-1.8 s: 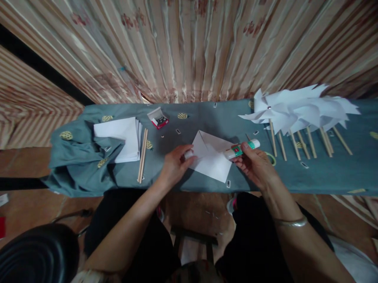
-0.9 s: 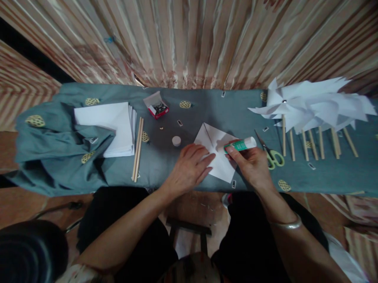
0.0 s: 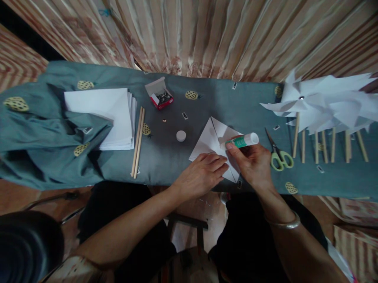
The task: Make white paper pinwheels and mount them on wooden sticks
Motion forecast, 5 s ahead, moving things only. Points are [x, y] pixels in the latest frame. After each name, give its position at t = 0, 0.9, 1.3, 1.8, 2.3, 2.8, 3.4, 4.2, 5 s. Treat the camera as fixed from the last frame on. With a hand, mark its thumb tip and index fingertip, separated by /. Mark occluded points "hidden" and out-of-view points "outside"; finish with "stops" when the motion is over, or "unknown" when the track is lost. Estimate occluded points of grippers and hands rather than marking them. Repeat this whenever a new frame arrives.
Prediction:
green and white glue stick: [240, 141] [235, 141] [234, 144] [235, 145] [238, 145] [239, 142] [235, 142] [258, 138] [229, 141]
white glue stick cap: [181, 136] [181, 136] [181, 136] [181, 136] [181, 136] [181, 136] [181, 136] [181, 136] [197, 144]
left hand: [224, 179]/[227, 170] [224, 177]/[227, 171] [224, 177]/[227, 171] [225, 176]/[227, 170] [225, 176]/[226, 171] [224, 177]/[226, 170] [224, 177]/[227, 171] [217, 175]/[222, 161] [202, 151]/[197, 139]
right hand: [227, 145]/[230, 145] [222, 146]/[224, 144] [222, 149]/[223, 145] [223, 150]/[223, 146] [225, 150]/[226, 148] [226, 148]/[227, 144] [223, 148]/[225, 144] [268, 126]/[245, 138] [234, 137]/[231, 139]

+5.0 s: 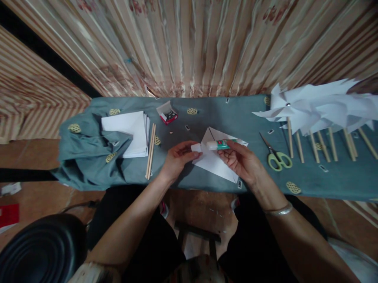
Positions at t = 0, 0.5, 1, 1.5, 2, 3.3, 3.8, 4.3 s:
green and white glue stick: [223, 145] [219, 147] [216, 149] [207, 151] [182, 141] stops
white glue stick cap: [196, 148] [199, 149] [199, 150] [190, 153] [169, 146] stops
left hand: [200, 153]/[197, 145] [204, 155]/[200, 146] [205, 157]/[201, 147] [199, 155]/[196, 147] [175, 148]/[175, 140] [177, 150]/[175, 134] [172, 150]/[172, 143] [175, 151]/[174, 140]
right hand: [226, 141]/[225, 143] [223, 145]/[222, 143] [220, 147]/[219, 145] [216, 152]/[213, 149] [238, 156]/[236, 154] [232, 160]/[227, 150] [199, 150]/[196, 130] [199, 148]/[195, 132]

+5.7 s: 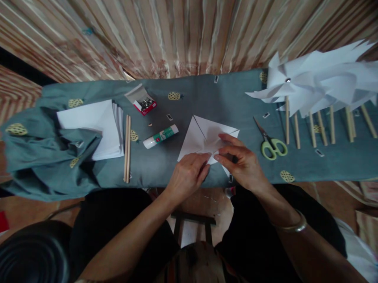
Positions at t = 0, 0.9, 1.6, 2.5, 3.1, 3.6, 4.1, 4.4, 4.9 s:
white paper square with diagonal cuts: [207, 144] [208, 142] [208, 142] [208, 144] [212, 143] [224, 140] [222, 142] stops
left hand: [209, 166]/[211, 161] [208, 164]/[212, 160] [208, 164]/[212, 160] [209, 166]/[211, 160] [192, 155]/[200, 151] [211, 166]/[212, 154] [218, 170]/[217, 164] stops
right hand: [216, 156]/[215, 157] [216, 153]/[212, 154] [217, 155]/[203, 147] [229, 133]/[225, 116] [235, 145]/[238, 124] [243, 149]/[246, 132] [254, 145]/[252, 131] [226, 157]/[212, 144] [224, 154]/[210, 144]

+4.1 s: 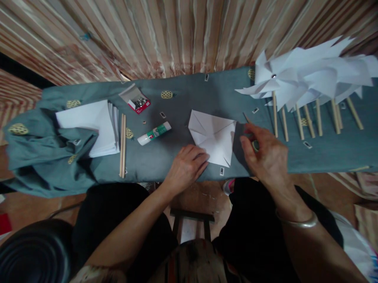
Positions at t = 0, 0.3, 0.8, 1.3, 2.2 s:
right hand: [241, 138]/[240, 126] [216, 151]/[202, 139] [215, 149]/[201, 139] [218, 141]/[208, 132] [218, 149]/[217, 150]

